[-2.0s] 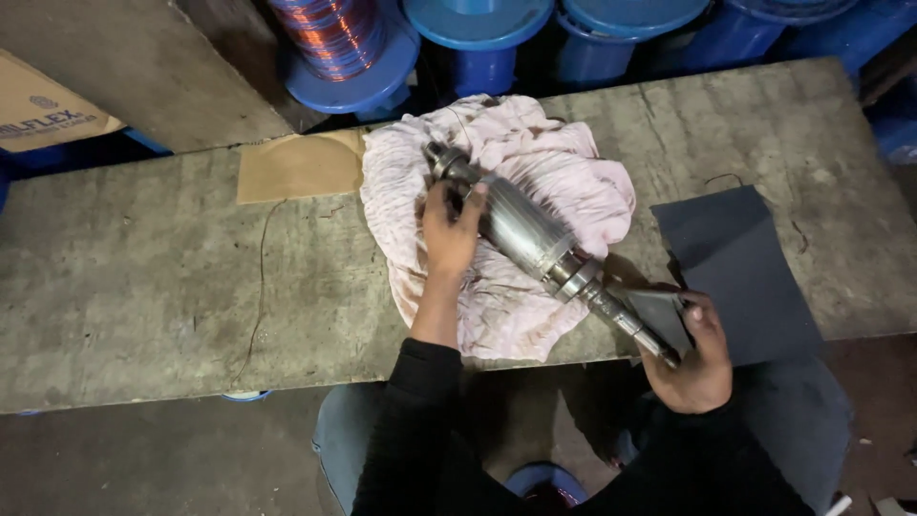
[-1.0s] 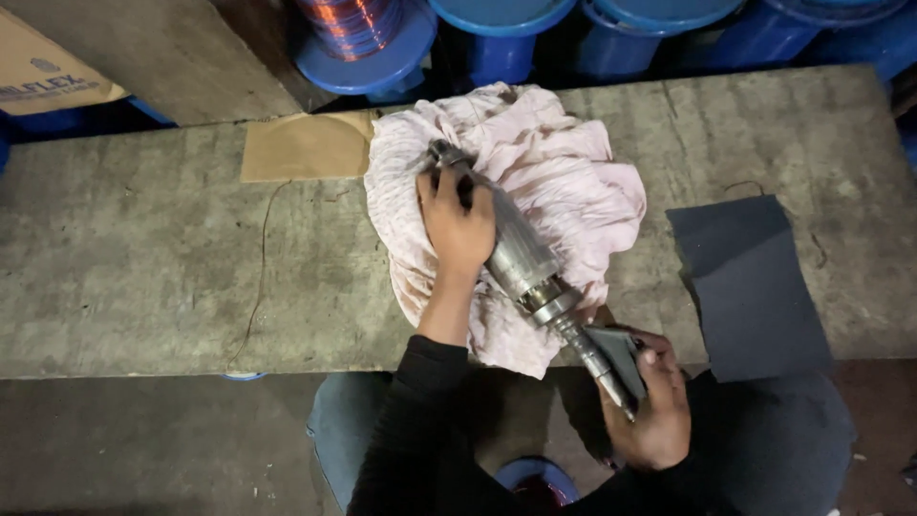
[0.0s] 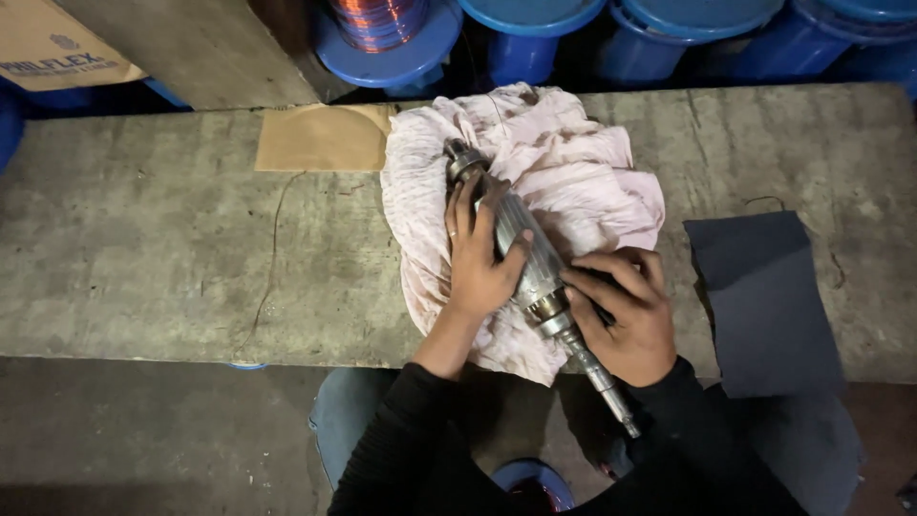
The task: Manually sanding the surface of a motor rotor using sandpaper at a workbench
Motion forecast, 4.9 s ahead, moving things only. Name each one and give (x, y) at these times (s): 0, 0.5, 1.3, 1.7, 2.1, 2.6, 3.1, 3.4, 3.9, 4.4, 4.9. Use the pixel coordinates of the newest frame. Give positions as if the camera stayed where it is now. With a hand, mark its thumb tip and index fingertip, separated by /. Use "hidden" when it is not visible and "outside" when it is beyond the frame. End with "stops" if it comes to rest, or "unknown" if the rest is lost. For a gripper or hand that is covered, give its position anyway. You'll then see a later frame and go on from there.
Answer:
right hand: (576, 285)/(562, 272) (568, 289)/(552, 279) (579, 298)/(566, 291) (572, 295)/(561, 288) stops

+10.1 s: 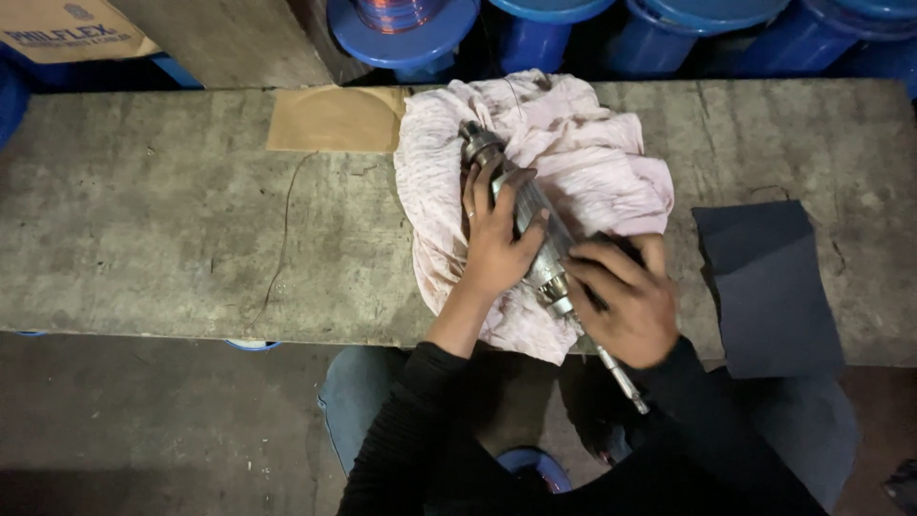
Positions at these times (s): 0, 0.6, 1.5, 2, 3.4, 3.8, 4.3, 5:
metal motor rotor with shaft: (547, 251) (551, 252) (549, 252) (550, 251) (562, 239) stops
small folded sandpaper piece: (600, 267) (604, 287) (598, 287) (614, 288) (636, 269) (616, 286) (625, 275) (603, 285)
left hand: (548, 215)/(532, 172) (547, 215)/(532, 173) (548, 216)/(534, 172) (548, 215)/(534, 171) (570, 224)/(552, 175) (566, 216)/(564, 181) stops
right hand: (573, 276)/(566, 271) (578, 278)/(570, 274) (572, 278)/(565, 272) (588, 269)/(580, 266) (607, 250)/(599, 246) (589, 268)/(584, 266) (590, 264)/(586, 263) (576, 283)/(570, 279)

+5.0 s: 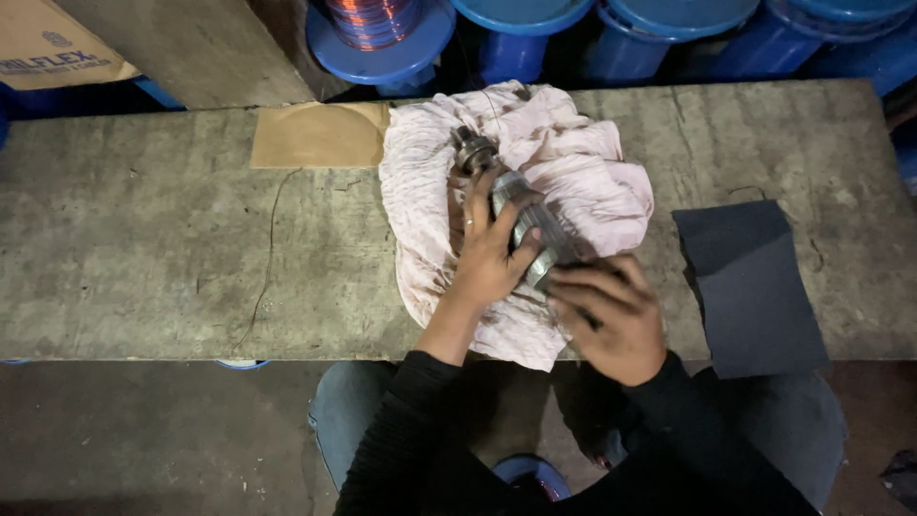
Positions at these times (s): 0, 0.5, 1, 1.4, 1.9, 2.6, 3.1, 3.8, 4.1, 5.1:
small folded sandpaper piece: (583, 295) (591, 299) (573, 306) (571, 304) (576, 302) (586, 300) (584, 295) (580, 294) (603, 285) (599, 288)
left hand: (540, 229)/(540, 195) (529, 231)/(530, 193) (530, 228)/(531, 193) (534, 225)/(533, 192) (535, 228)/(534, 195) (535, 227)/(533, 195) (544, 223)/(541, 196) (540, 216)/(543, 197) (534, 216)/(545, 189) (560, 231)/(559, 196)
right hand: (557, 294)/(550, 290) (563, 294)/(557, 289) (543, 301)/(540, 297) (545, 294)/(544, 293) (544, 296)/(545, 294) (552, 293)/(552, 289) (556, 294)/(559, 290) (557, 295)/(553, 288) (578, 267)/(578, 265) (568, 276)/(572, 272)

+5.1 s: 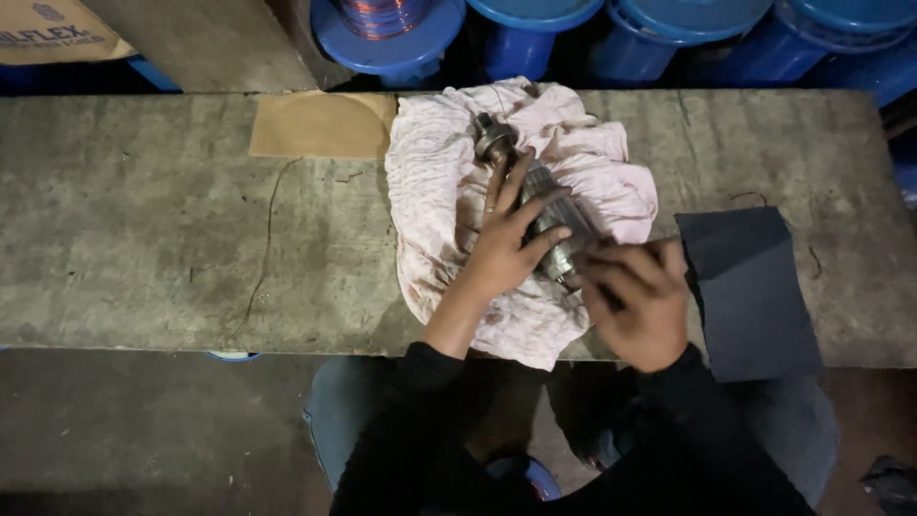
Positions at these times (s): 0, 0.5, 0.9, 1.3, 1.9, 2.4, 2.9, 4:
metal motor rotor with shaft: (565, 238) (559, 241) (552, 248) (548, 248) (547, 248) (550, 246) (544, 251) (543, 251)
small folded sandpaper piece: (608, 287) (600, 298) (667, 256) (606, 289) (615, 285) (589, 294) (610, 283) (595, 288)
left hand: (568, 229)/(568, 193) (566, 238)/(566, 197) (551, 237)/(546, 204) (559, 224)/(545, 184) (557, 222)/(543, 184) (553, 224)/(540, 185) (547, 230)/(535, 191) (547, 231)/(536, 194)
right hand: (577, 275)/(580, 271) (568, 287)/(568, 285) (652, 242)/(643, 239) (578, 281)/(581, 274) (579, 282)/(585, 278) (566, 289)/(566, 285) (578, 274)/(574, 269) (566, 276)/(570, 280)

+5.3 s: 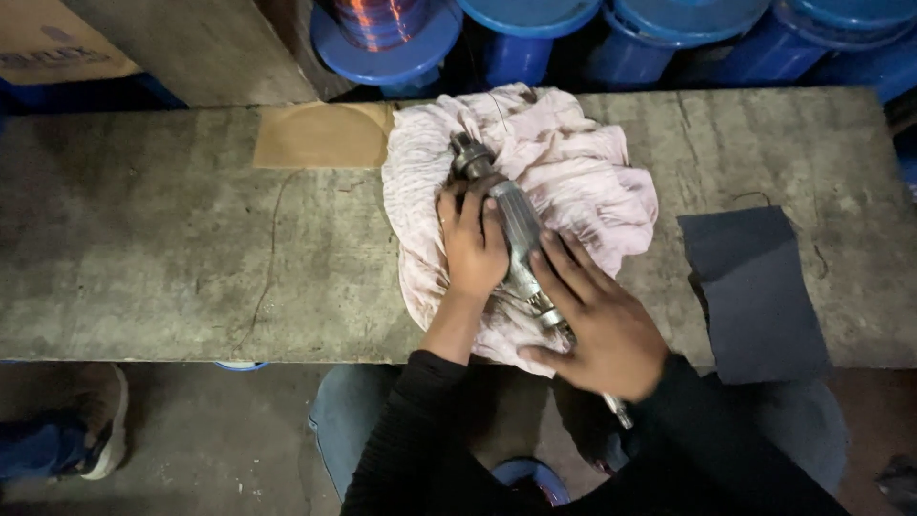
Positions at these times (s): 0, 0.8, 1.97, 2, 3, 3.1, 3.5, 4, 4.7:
right hand: (519, 351)/(528, 256) (516, 379)/(536, 285) (508, 292)/(535, 205) (504, 281)/(532, 194) (487, 297)/(511, 188) (496, 325)/(519, 215) (508, 318)/(520, 214) (532, 366)/(545, 266) (565, 277)/(572, 226)

